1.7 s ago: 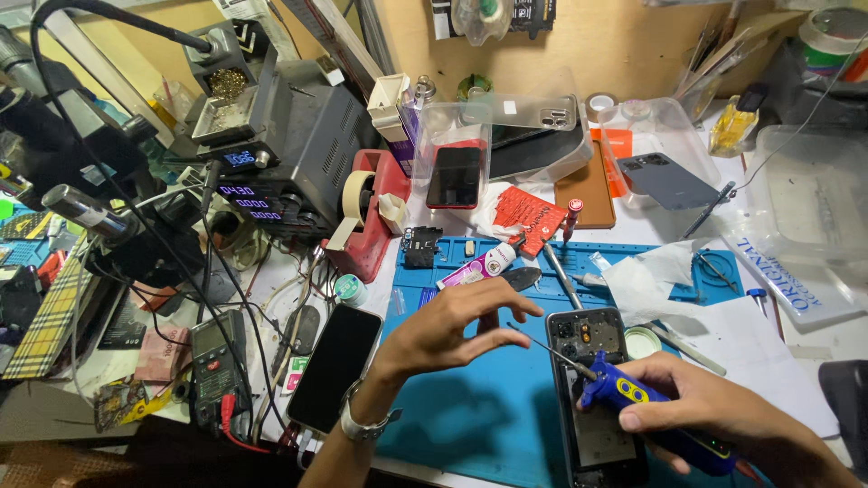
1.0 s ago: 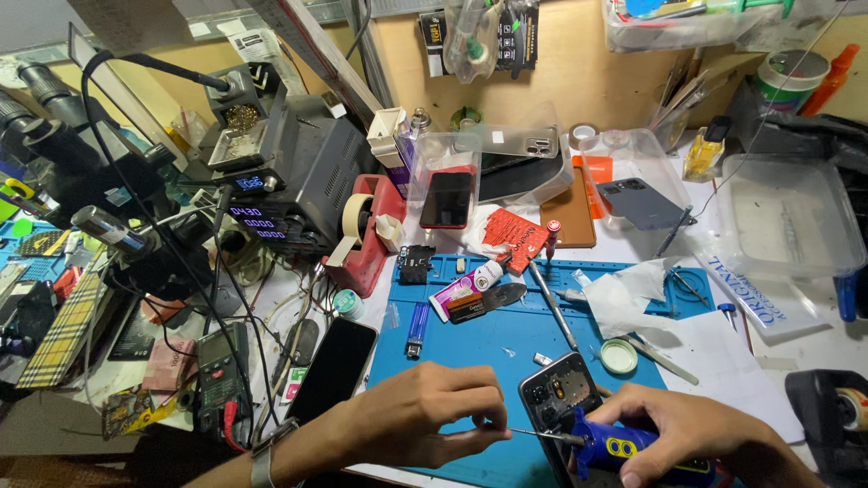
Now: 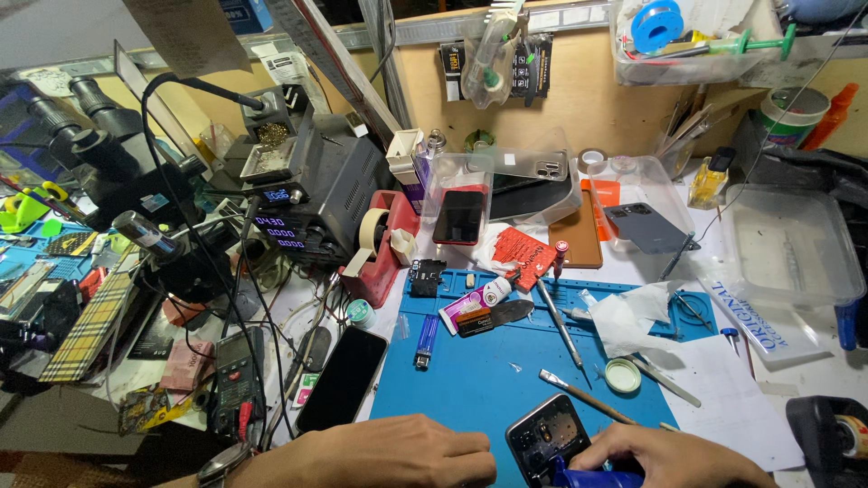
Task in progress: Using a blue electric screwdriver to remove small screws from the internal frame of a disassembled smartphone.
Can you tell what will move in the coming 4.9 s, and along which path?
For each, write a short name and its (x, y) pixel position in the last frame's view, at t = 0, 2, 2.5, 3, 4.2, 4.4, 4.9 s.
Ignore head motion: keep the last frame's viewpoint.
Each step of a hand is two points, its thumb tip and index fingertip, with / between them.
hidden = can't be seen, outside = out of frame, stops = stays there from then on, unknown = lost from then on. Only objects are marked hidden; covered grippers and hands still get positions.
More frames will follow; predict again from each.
blue electric screwdriver with orange cable: (597, 479) (647, 380) (640, 356) (622, 354) (605, 379) (607, 378) (595, 385)
disassembled smartphone with exposed battery: (560, 458) (589, 346) (582, 334) (557, 318) (490, 265) (490, 268) (498, 274)
right hand: outside/(570, 470) (638, 364)/(590, 354) (633, 335)/(587, 324) (617, 334)/(574, 321) (585, 408)/(581, 355) (585, 407)/(581, 357) (574, 413)/(567, 359)

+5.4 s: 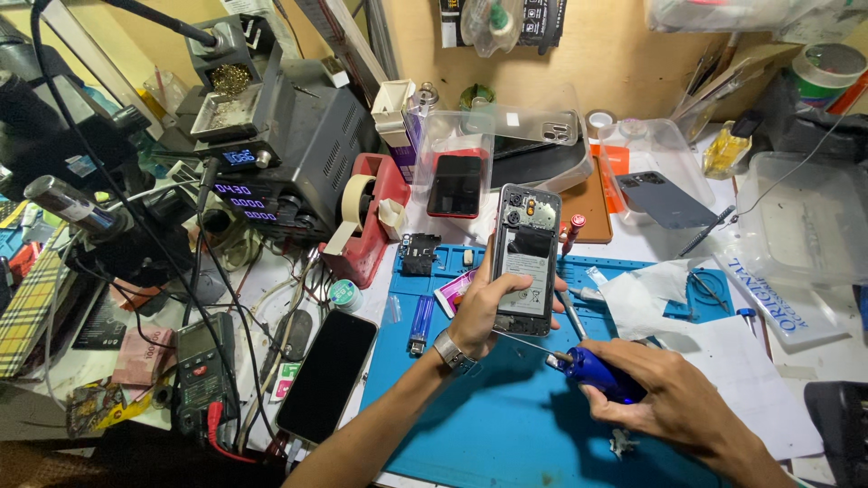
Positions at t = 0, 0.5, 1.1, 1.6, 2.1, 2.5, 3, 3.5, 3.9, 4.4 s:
blue electric screwdriver with orange cable: (610, 377) (613, 377) (609, 366) (606, 370) (606, 379) (600, 380) (633, 366) (639, 375) (632, 387) (634, 386)
disassembled smartphone with exposed battery: (523, 260) (517, 256) (517, 257) (518, 260) (504, 249) (506, 251) (523, 260) (578, 332) (574, 362) (574, 362)
left hand: (531, 282)/(533, 244) (485, 248)/(551, 260) (484, 248)/(556, 263) (483, 255)/(553, 262) (465, 249)/(534, 244) (469, 249)/(541, 251) (504, 265)/(552, 265) (574, 341)/(591, 298) (547, 287)/(538, 288) (541, 279)/(545, 278)
right hand: (588, 407)/(580, 347) (589, 406)/(582, 350) (584, 397)/(579, 345) (577, 397)/(579, 344) (577, 412)/(577, 353) (576, 411)/(575, 352) (617, 380)/(592, 345) (635, 349)/(585, 354) (619, 370)/(584, 371) (631, 378)/(584, 375)

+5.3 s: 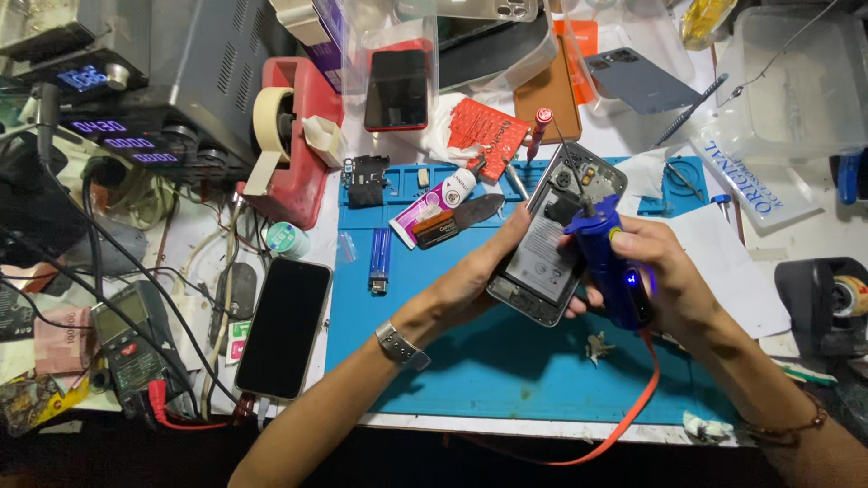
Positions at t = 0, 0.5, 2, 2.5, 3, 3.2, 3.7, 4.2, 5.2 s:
blue electric screwdriver with orange cable: (613, 268) (614, 271) (587, 283) (579, 289) (603, 286) (590, 287) (679, 249) (689, 258) (617, 257)
disassembled smartphone with exposed battery: (556, 233) (464, 158) (468, 165) (470, 168) (463, 160) (479, 168) (539, 234) (560, 292) (497, 273)
left hand: (528, 227)/(578, 229) (468, 202)/(465, 148) (476, 202)/(467, 158) (479, 204)/(469, 155) (484, 200)/(464, 156) (498, 221)/(457, 159) (441, 183)/(560, 227) (462, 235)/(575, 239) (513, 234)/(531, 198)
right hand: (616, 248)/(565, 250) (590, 306)/(585, 253) (563, 315)/(555, 267) (560, 317)/(551, 278) (585, 290)/(550, 262) (583, 275)/(538, 266) (683, 237)/(626, 231) (689, 253)/(632, 250) (587, 279)/(591, 243)

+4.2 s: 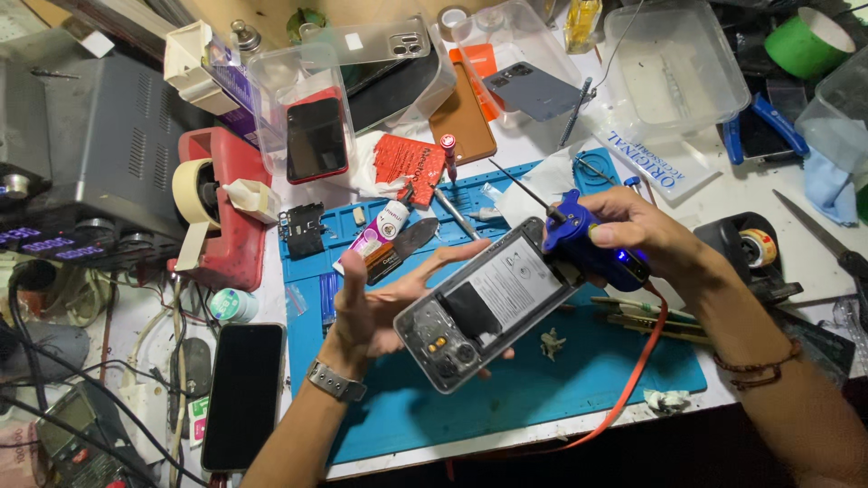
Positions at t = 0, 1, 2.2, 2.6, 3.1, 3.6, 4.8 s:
blue electric screwdriver with orange cable: (597, 247) (541, 258) (532, 271) (523, 287) (525, 288) (522, 284) (522, 312)
disassembled smartphone with exposed battery: (491, 304) (436, 297) (430, 303) (429, 301) (428, 299) (427, 298) (381, 265)
left hand: (371, 274)/(492, 251) (437, 258)/(451, 219) (384, 228)/(460, 227) (376, 227)/(455, 222) (390, 226)/(450, 225) (396, 230)/(445, 224) (322, 219)/(363, 189)
right hand: (592, 244)/(551, 249) (518, 284)/(517, 249) (507, 300)/(503, 261) (501, 312)/(498, 274) (508, 317)/(495, 276) (503, 317)/(492, 275) (514, 352)/(491, 303)

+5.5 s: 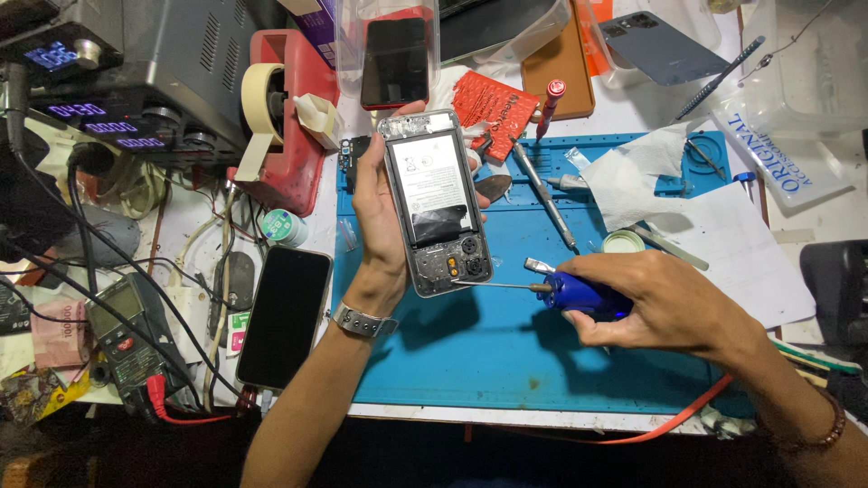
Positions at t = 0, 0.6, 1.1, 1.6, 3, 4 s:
blue electric screwdriver with orange cable: (591, 297) (597, 301) (623, 292) (637, 293) (683, 271) (779, 210)
disassembled smartphone with exposed battery: (434, 203) (444, 208) (527, 279) (542, 294) (542, 294) (474, 198)
left hand: (379, 142)/(429, 111) (394, 145)/(443, 120) (533, 206)/(561, 192) (522, 219)/(521, 205) (514, 214)/(497, 250) (499, 235)/(497, 188)
right hand: (572, 335)/(555, 282) (572, 335)/(555, 291) (591, 281)/(539, 277) (595, 289)/(542, 286) (654, 247)/(585, 257) (733, 178)/(653, 163)

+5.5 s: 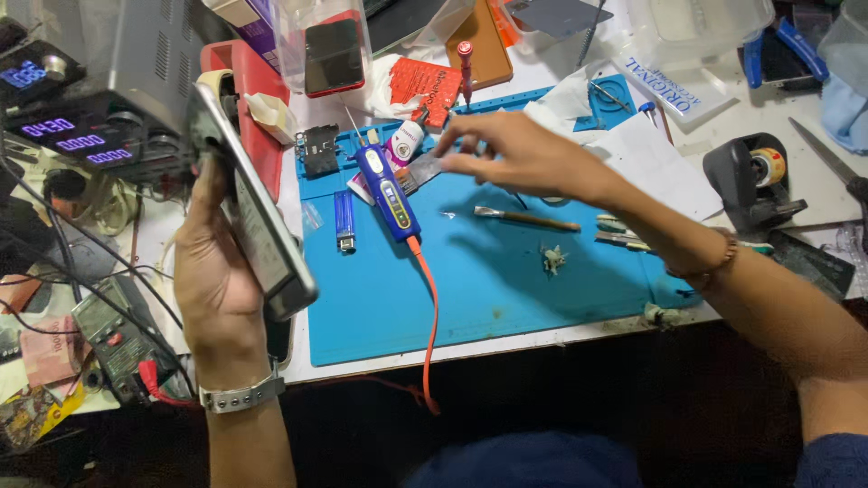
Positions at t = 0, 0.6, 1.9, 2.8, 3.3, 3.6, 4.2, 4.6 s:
blue electric screwdriver with orange cable: (387, 192) (387, 192) (387, 192) (387, 192) (387, 192) (332, 181) (315, 214) (309, 227)
disassembled smartphone with exposed battery: (252, 197) (441, 132) (351, 121) (250, 99) (266, 104) (287, 102) (313, 111) (262, 101)
white tissue: (564, 103) (564, 103) (564, 103) (564, 99) (616, 96) stops
purple and white glue tube: (396, 153) (396, 153) (396, 153) (396, 153) (396, 153) (396, 153) (385, 182) (388, 184)
left hand: (215, 173)/(233, 164) (445, 102)/(466, 107) (365, 111)/(371, 96) (236, 88)/(275, 69) (258, 92)/(300, 73) (274, 89)/(322, 77) (314, 102)/(342, 87) (249, 87)/(296, 73)
right hand: (438, 174)/(437, 168) (677, 151)/(667, 149) (601, 173)/(599, 131) (573, 127)/(580, 131) (458, 211)/(447, 177) (351, 255)/(339, 243) (414, 198)/(403, 164) (429, 208)/(405, 175)

